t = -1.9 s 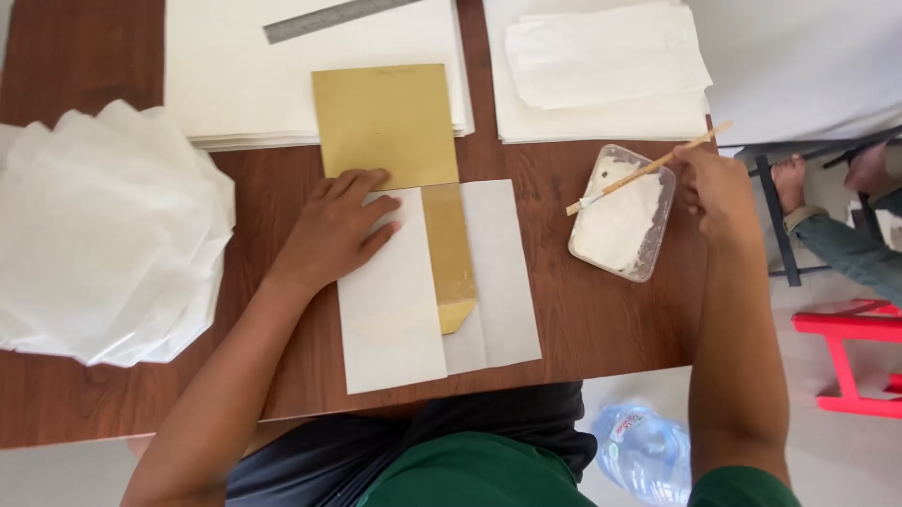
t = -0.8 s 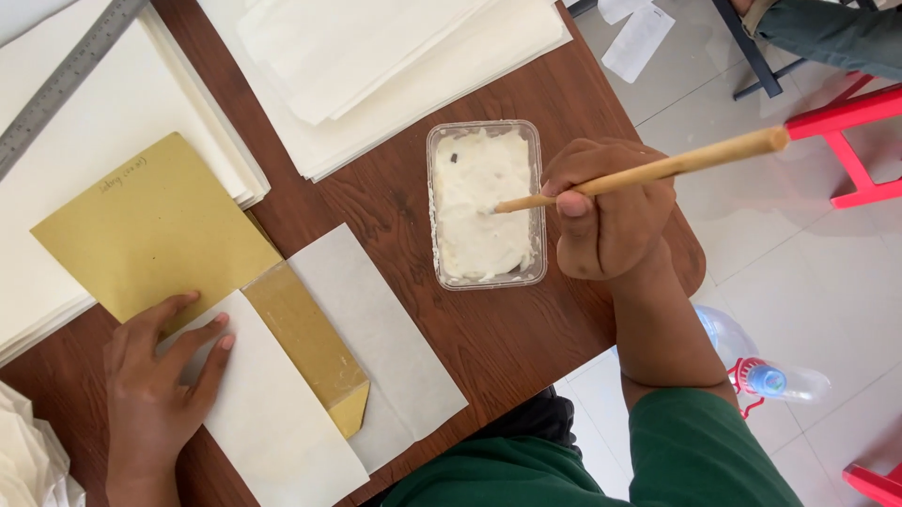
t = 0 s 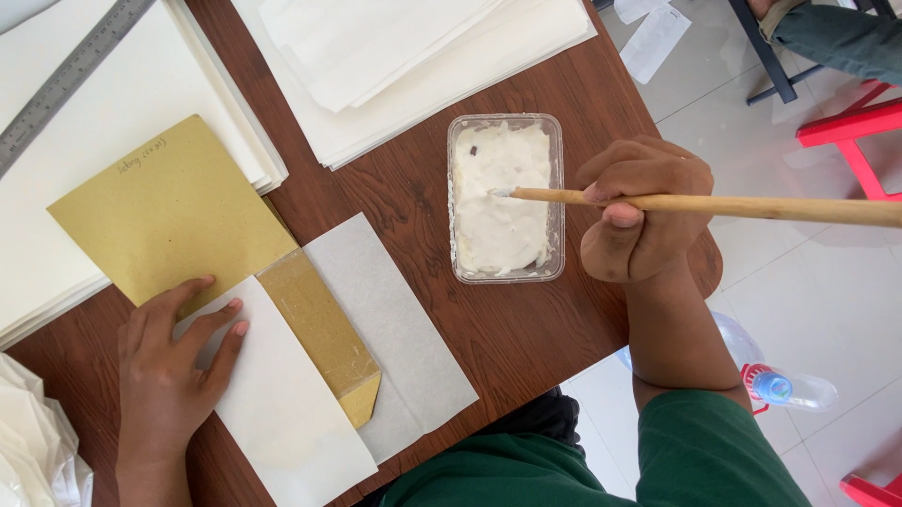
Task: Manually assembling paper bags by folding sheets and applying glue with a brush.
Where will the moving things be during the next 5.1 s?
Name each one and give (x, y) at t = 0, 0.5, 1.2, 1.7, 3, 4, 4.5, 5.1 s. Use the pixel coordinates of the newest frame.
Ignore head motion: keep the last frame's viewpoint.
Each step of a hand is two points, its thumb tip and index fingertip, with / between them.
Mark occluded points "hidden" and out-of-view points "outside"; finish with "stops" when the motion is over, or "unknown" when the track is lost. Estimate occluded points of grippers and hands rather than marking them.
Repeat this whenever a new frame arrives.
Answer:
long wooden glue brush: (655, 203) (643, 192) (651, 194) (643, 185) (597, 97) (339, 326) (301, 388) (282, 296)
left hand: (236, 321)/(236, 308) (260, 305)/(251, 300) (497, 345)/(440, 231) (498, 347)/(441, 231) (271, 427)/(232, 353) (301, 419)/(230, 321) (307, 421)/(229, 315) (322, 421)/(221, 315)
right hand: (626, 202)/(600, 189) (616, 201)/(594, 175) (624, 199)/(598, 185) (631, 190)/(609, 175) (679, 100)/(653, 105) (304, 344)/(316, 306) (274, 404)/(279, 369) (245, 317)/(296, 304)

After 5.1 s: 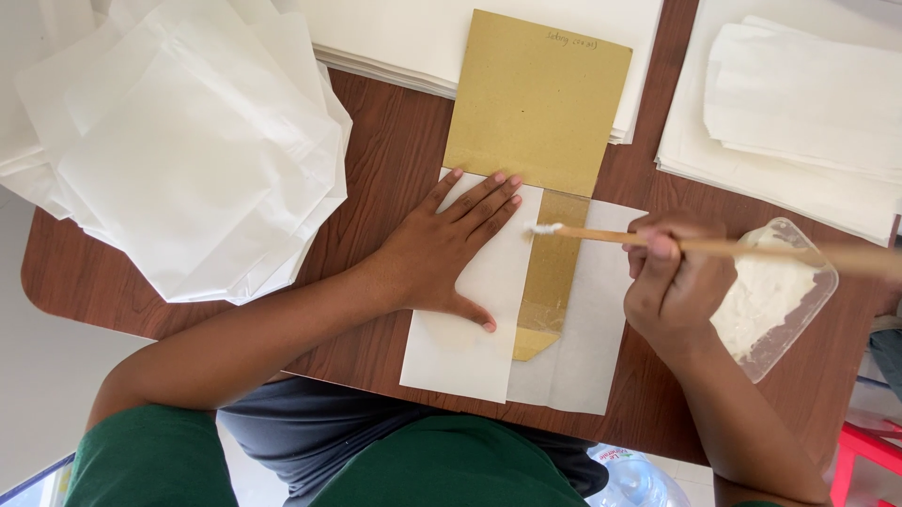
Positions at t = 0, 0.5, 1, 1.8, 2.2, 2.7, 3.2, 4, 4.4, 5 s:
long wooden glue brush: (684, 245) (658, 301) (674, 288) (637, 302) (657, 292) (655, 240) (633, 336) (687, 296) (659, 313) (636, 290)
right hand: (663, 238)/(641, 251) (622, 293)/(613, 278) (631, 281)/(617, 267) (612, 293)/(613, 275) (631, 279)/(623, 265) (640, 238)/(614, 250) (600, 321)/(603, 303) (646, 295)/(618, 290) (624, 315)/(601, 305) (617, 302)/(584, 301)

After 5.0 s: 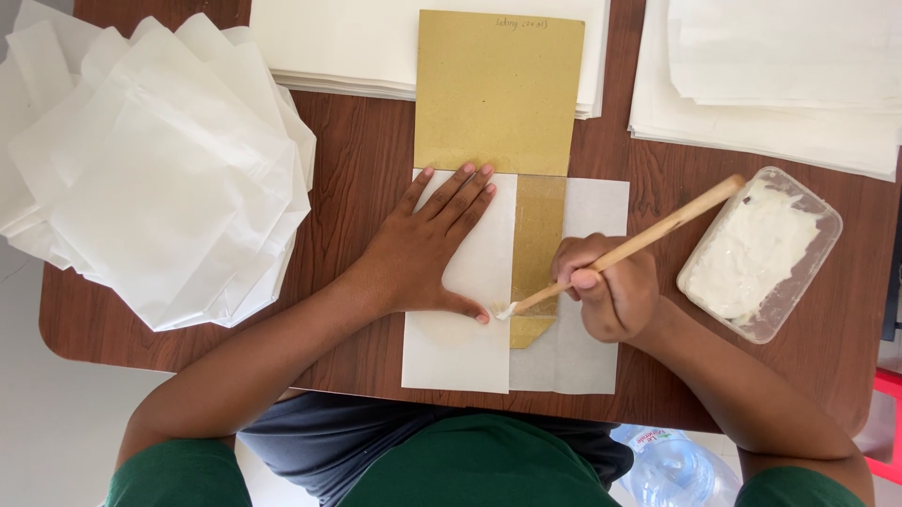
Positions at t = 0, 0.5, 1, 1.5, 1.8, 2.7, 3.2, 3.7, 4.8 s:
long wooden glue brush: (609, 259) (886, 241) outside outside outside (849, 276) (705, 298) (636, 393) (645, 355)
left hand: (488, 324)/(492, 185) (498, 320)/(518, 198) (662, 339)/(708, 223) (664, 342)/(710, 229) (665, 342)/(711, 228) (634, 322)/(646, 168) (500, 367)/(486, 222) (504, 362)/(484, 223) (506, 362)/(487, 222)
right hand: (588, 273)/(562, 278) outside outside outside outside outside/(891, 295) (757, 312)/(729, 300) (615, 396)/(602, 365) (626, 353)/(615, 328)

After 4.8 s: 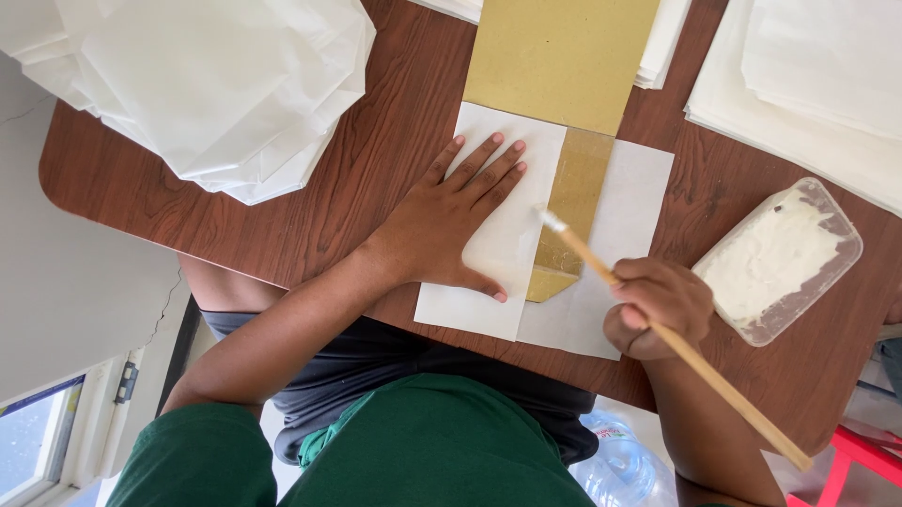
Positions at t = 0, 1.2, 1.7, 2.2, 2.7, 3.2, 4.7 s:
long wooden glue brush: (653, 321) (703, 255) (644, 372) (633, 365) (677, 348) (688, 343) outside
left hand: (509, 307)/(524, 164) (515, 277)/(526, 163) (514, 286)/(526, 162) (515, 289)/(527, 162) (514, 293)/(528, 162) (509, 305)/(529, 161) (826, 184)/(799, 195)
right hand: (636, 313)/(626, 294) (705, 252)/(670, 253) (611, 357)/(607, 339) (612, 358)/(603, 338) (652, 345)/(621, 330) (674, 343)/(640, 324) outside

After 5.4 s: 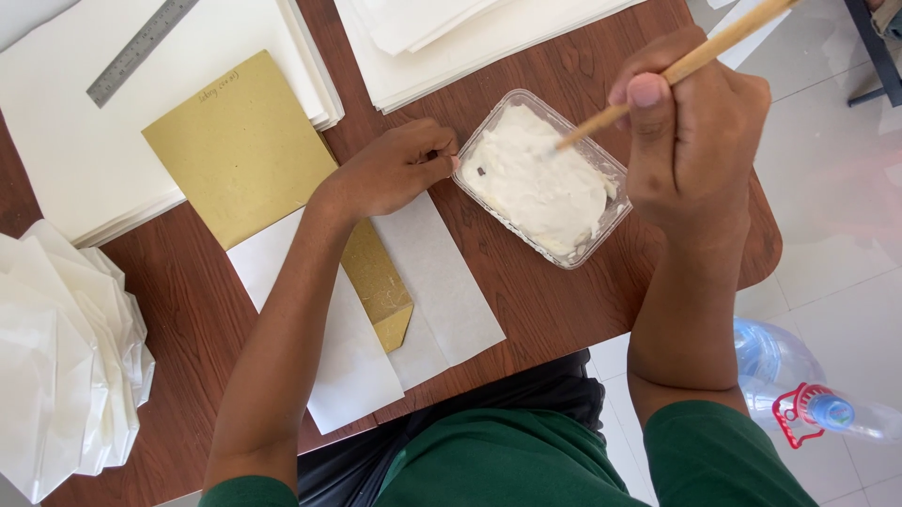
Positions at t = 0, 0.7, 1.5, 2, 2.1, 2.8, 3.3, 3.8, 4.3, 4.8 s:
long wooden glue brush: (669, 76) (619, 138) (431, 409) (460, 382) (449, 362) (450, 386) (448, 380) (455, 313) (430, 411) (471, 355)
left hand: (453, 158)/(435, 174) (363, 194)/(352, 202) (317, 345)/(302, 282) (318, 342)/(304, 282) stops
right hand: (642, 72)/(620, 98) (620, 128)/(593, 135) (405, 432)/(434, 394) (440, 401)/(461, 373) (438, 391)/(462, 360) (437, 411)/(456, 380) (432, 410)/(456, 379) (443, 322)/(444, 315) (416, 437)/(438, 402) (441, 376)/(455, 366)

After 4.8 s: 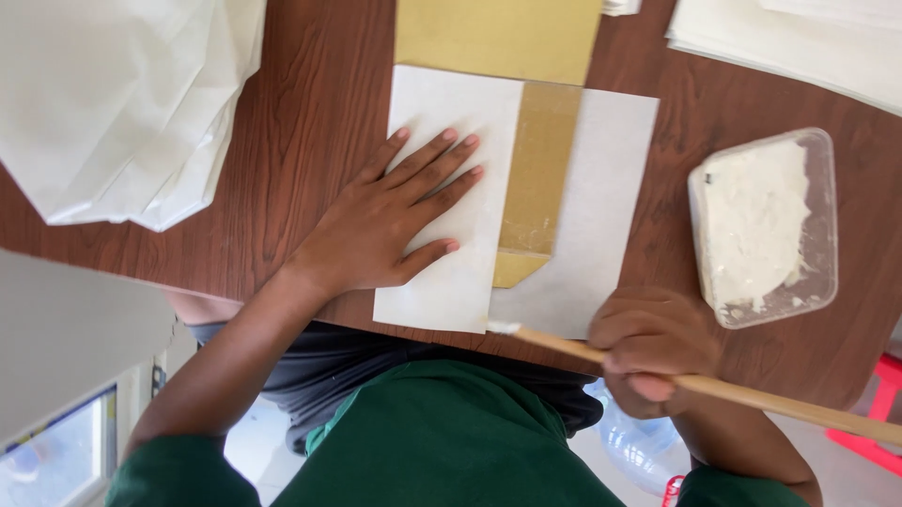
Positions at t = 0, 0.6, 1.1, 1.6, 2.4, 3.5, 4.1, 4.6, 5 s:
long wooden glue brush: (684, 380) outside outside outside (641, 407) (602, 393) (635, 369) (659, 341) outside
left hand: (463, 239)/(484, 169) (694, 232)/(746, 162) (678, 262)/(751, 143) (677, 263)/(745, 136) (477, 233)/(469, 167) (471, 235)/(473, 161) (473, 226)/(475, 162) (469, 208)/(475, 165) (498, 200)/(499, 169)
right hand: (656, 387)/(618, 366) outside outside outside (629, 422)/(618, 392) (580, 401)/(572, 374) (604, 380)/(576, 363) (630, 353)/(599, 335) outside

